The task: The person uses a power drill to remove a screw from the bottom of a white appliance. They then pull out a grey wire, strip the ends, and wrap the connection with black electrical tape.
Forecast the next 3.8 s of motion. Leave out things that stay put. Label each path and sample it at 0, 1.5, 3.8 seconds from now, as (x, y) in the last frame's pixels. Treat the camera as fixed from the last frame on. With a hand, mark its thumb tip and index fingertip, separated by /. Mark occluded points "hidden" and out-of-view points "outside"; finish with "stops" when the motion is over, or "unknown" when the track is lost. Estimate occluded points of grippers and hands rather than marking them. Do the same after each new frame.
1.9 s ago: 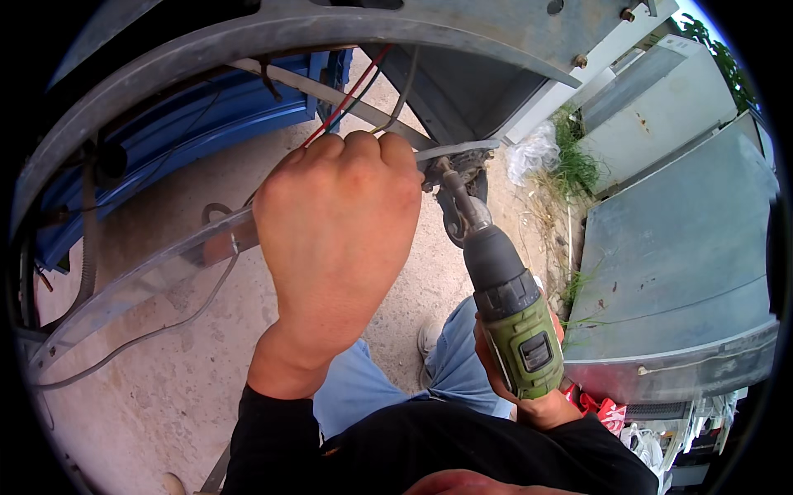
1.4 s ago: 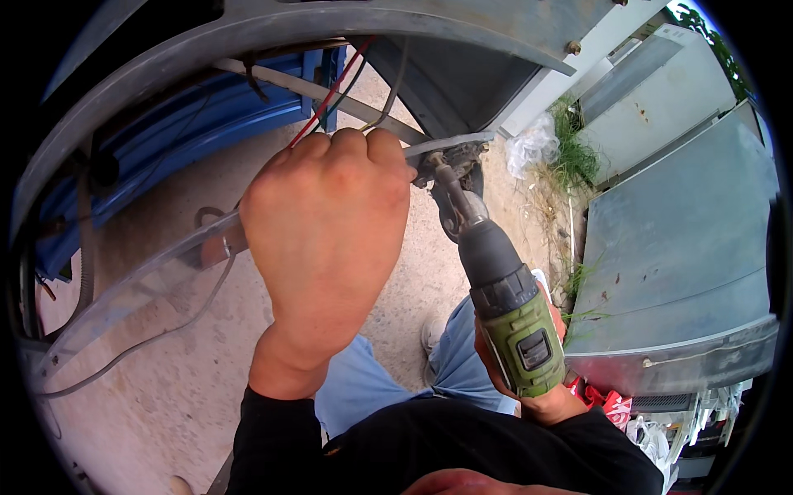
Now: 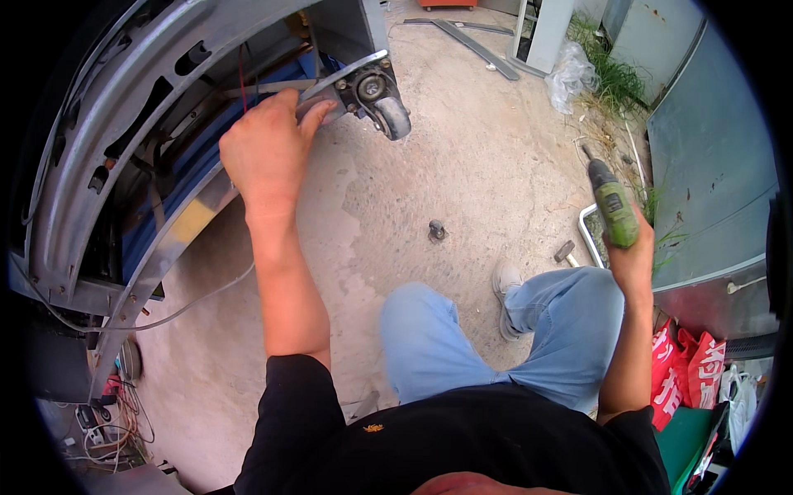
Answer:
green and black cordless drill: (611, 202) (542, 331) hidden
left hand: (329, 106)/(289, 115) (261, 124)/(246, 95) unknown
right hand: (609, 229)/(615, 201) (556, 298)/(564, 287) (434, 238)/(427, 224)

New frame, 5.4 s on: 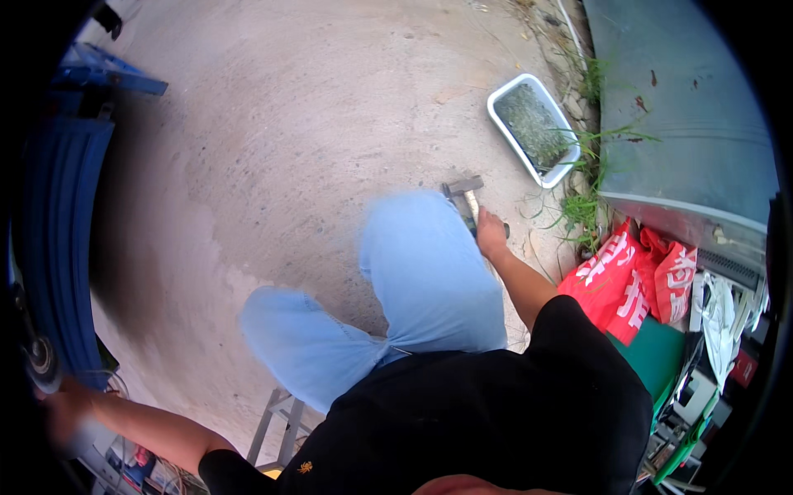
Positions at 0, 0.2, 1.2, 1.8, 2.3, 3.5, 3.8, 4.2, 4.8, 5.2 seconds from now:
green and black cordless drill: hidden hidden (535, 422) (526, 494) (571, 472) (564, 411) stops
hammer with pale handle: (473, 205) (481, 193) (557, 412) outside (573, 479) (558, 424) stops
right hand: (477, 233)/(480, 213) (485, 220)/(492, 212) (528, 433)/(529, 420) (503, 494)/(504, 488) (553, 469)/(549, 468) unknown

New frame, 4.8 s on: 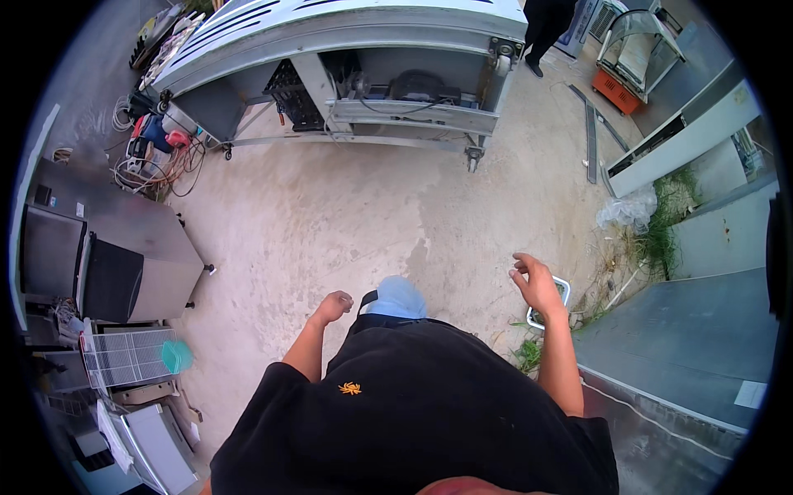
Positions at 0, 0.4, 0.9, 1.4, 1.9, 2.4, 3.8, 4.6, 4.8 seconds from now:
grey power cord: (372, 151) (372, 151) (372, 151) (372, 151) (327, 118) (415, 113) (362, 200) (325, 251) (328, 250)
left hand: (350, 301)/(349, 302) (359, 228)/(359, 229) (359, 191)/(359, 192) (373, 306)/(372, 297) (339, 104)/(330, 110) (397, 106)/(398, 114) (347, 310)/(352, 293) (303, 329)/(308, 312) (310, 328)/(313, 313)
right hand: (512, 276)/(516, 260) (512, 278)/(515, 267) (536, 232)/(536, 224) (535, 184)/(531, 175) (518, 212)/(514, 204) (470, 189)/(468, 185) (388, 172)/(375, 185) (310, 290)/(316, 290) (316, 288)/(320, 288)

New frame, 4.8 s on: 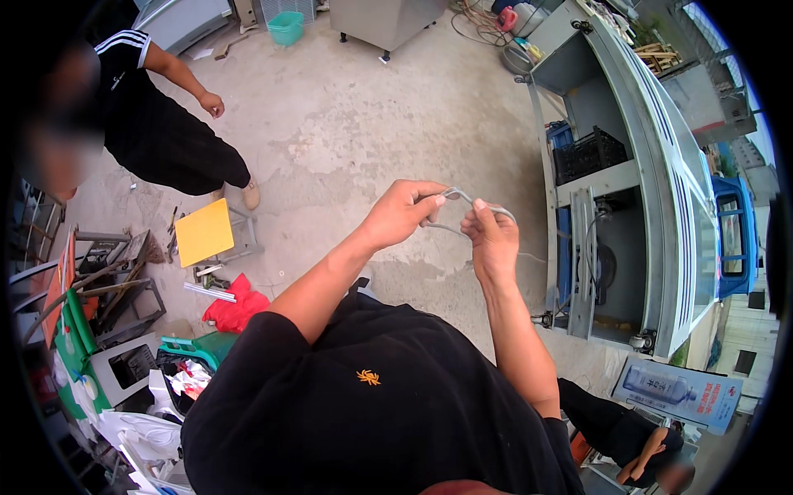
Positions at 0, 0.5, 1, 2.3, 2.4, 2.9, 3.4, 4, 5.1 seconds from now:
grey power cord: (460, 193) (490, 218) (509, 226) (516, 243) (518, 244) (525, 250) (528, 254) (543, 262) (482, 302)
left hand: (442, 199)/(452, 199) (458, 222)/(467, 220) (473, 221)/(477, 226) (480, 245)/(477, 243) (481, 244)/(477, 242) (483, 246)/(478, 250) (484, 248)/(481, 253) (481, 233)/(478, 240) (426, 225)/(422, 230)
right hand: (481, 203)/(475, 206) (499, 222)/(494, 211) (510, 231)/(507, 219) (498, 241)/(500, 233) (495, 244)/(500, 233) (491, 253)/(504, 235) (492, 258)/(501, 241) (541, 257)/(534, 249) (544, 326)/(527, 335)

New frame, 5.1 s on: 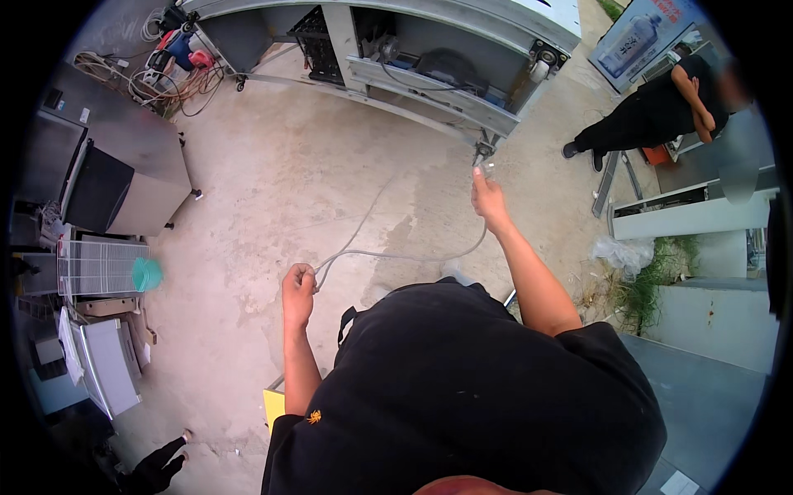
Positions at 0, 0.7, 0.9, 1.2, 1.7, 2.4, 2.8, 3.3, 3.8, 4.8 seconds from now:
grey power cord: (390, 256) (392, 186) (383, 176) (382, 161) (380, 113) (402, 148) (417, 163) (424, 165) (418, 166) (401, 173)
left hand: (308, 269)/(313, 273) (319, 232)/(322, 237) (335, 206)/(336, 209) (357, 164)/(358, 167) (343, 137)/(345, 140) (390, 151)/(397, 148) (407, 199)/(412, 183) (424, 223)/(435, 191) (387, 218)/(389, 200) (390, 217)/(397, 193)
right hand: (474, 171)/(476, 192) (474, 139)/(476, 135) (451, 138)/(453, 129) (457, 92)/(471, 82) (458, 96)/(459, 93) (398, 159)/(401, 152) (411, 206)/(416, 188) (442, 190)/(445, 176) (386, 175)/(396, 167) (378, 190)/(385, 195)

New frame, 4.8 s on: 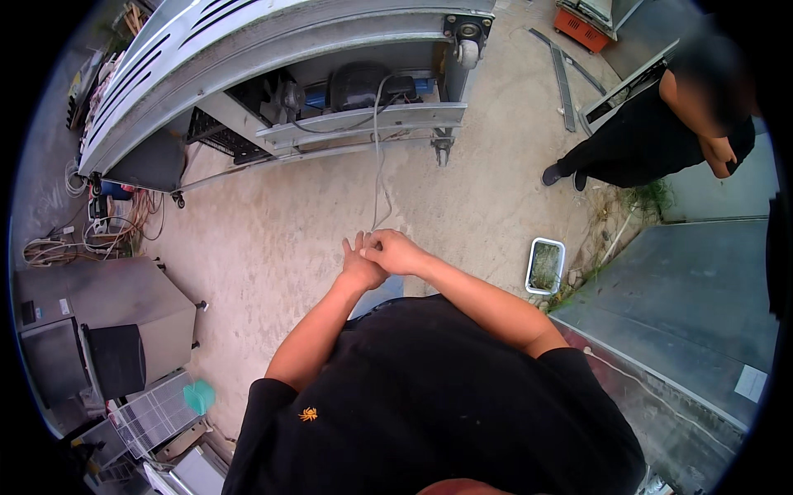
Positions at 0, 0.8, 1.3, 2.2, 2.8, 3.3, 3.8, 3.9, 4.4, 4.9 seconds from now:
grey power cord: (375, 217) (379, 196) (383, 184) stops
left hand: (388, 267)/(382, 238) (402, 262)/(401, 232) (396, 256)/(396, 229) (292, 316)/(295, 323) (322, 314)/(324, 315) (338, 337)/(340, 336) (366, 393)/(368, 390) (377, 398)/(379, 397) (198, 368)/(199, 361) (299, 379)/(298, 372)
right hand: (363, 254)/(373, 252) (387, 252)/(396, 249) (382, 239)/(391, 237) (410, 209)/(416, 205) (454, 195)/(456, 191) (444, 151)/(444, 152) (453, 221)/(462, 227) (470, 239)/(480, 244) (341, 457)/(328, 456) (340, 199)/(337, 187)

